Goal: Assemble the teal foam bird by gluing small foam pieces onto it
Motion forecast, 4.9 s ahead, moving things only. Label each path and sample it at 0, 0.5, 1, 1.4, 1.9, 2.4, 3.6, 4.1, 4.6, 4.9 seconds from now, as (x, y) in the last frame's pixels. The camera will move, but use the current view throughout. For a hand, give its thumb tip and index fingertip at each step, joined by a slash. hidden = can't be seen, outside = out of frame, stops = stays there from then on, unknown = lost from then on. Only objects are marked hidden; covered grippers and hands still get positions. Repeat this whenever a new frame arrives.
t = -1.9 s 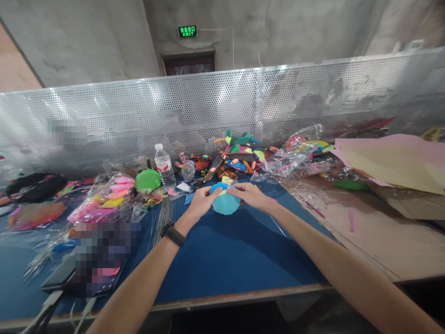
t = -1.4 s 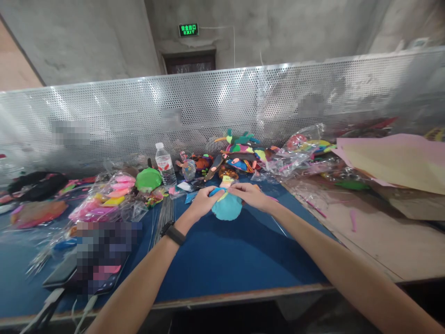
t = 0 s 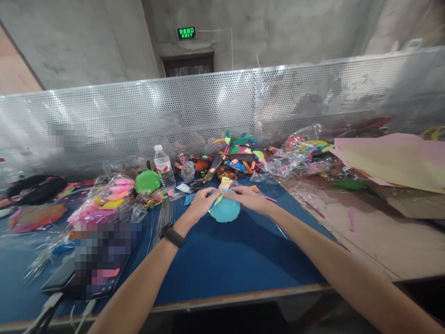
right hand: (225, 195)/(225, 201) (226, 193)/(224, 197) (227, 191)/(224, 197) (227, 188)/(227, 197) (227, 189)/(226, 193) (226, 191)/(226, 196) (227, 191)/(227, 196) (226, 193)/(226, 197) (226, 192)/(225, 194) (226, 192)/(223, 192)

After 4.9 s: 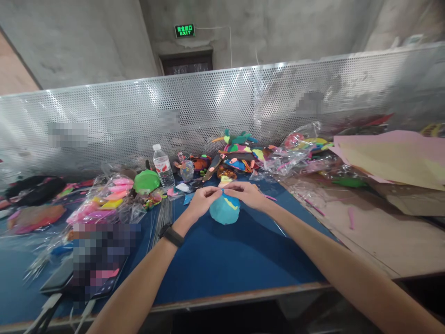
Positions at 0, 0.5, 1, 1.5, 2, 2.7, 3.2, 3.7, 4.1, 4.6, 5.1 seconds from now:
right hand: (226, 191)/(222, 191) (227, 188)/(224, 192) (226, 190)/(226, 195) (225, 191)/(223, 193) (226, 192)/(224, 195) (226, 195)/(228, 200) (226, 193)/(227, 199) (226, 194)/(231, 201) (225, 197)/(230, 204) (226, 193)/(232, 199) (228, 187)/(229, 196)

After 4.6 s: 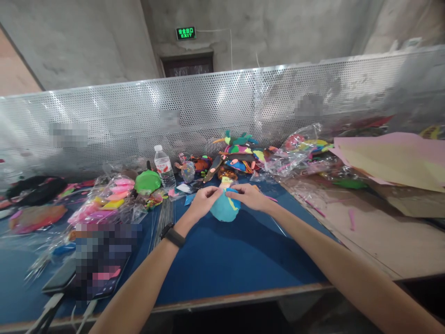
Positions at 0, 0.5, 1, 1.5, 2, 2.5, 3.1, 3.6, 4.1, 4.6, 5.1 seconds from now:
right hand: (227, 194)/(233, 200) (229, 188)/(230, 197) (228, 190)/(227, 195) (228, 190)/(227, 195) (227, 191)/(226, 196) (228, 189)/(227, 194) (228, 190)/(225, 192) (230, 187)/(228, 190) (230, 188)/(229, 192) (227, 192)/(226, 195) (227, 193)/(224, 196)

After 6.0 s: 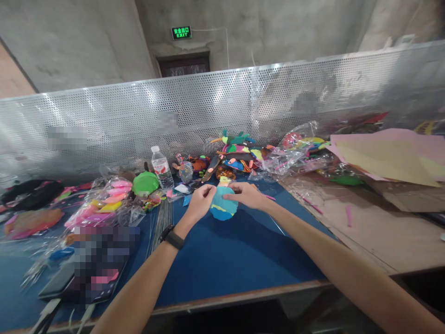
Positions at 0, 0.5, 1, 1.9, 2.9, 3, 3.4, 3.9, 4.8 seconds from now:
teal foam bird with blue and yellow pieces: (224, 203) (225, 207) (223, 205) (223, 202) (224, 193) (226, 195) (228, 199) (229, 204) (226, 202)
right hand: (224, 196)/(224, 196) (225, 193)/(225, 196) (225, 195)/(224, 197) (227, 187)/(225, 191) (225, 190)/(225, 191) (226, 191)/(225, 191) (227, 190)/(224, 188) (227, 187)/(225, 189) (228, 186)/(225, 191)

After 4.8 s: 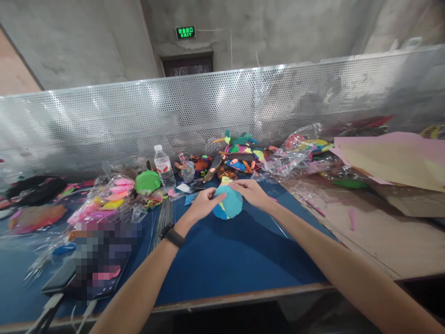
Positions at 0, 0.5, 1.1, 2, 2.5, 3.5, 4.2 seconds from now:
teal foam bird with blue and yellow pieces: (227, 202) (225, 198) (224, 195) (222, 188) (225, 190) (225, 191) (225, 194)
left hand: (225, 194)/(225, 195) (226, 196)/(225, 196) (225, 196)/(222, 191) (225, 192)/(218, 185) (226, 194)/(226, 193) (223, 190)/(218, 185) (225, 192)/(219, 183)
right hand: (230, 186)/(227, 191) (228, 190)/(227, 190) (228, 190)/(226, 188) (228, 189)/(227, 185) (228, 188)/(227, 187) (228, 190)/(225, 185) (229, 188)/(228, 181)

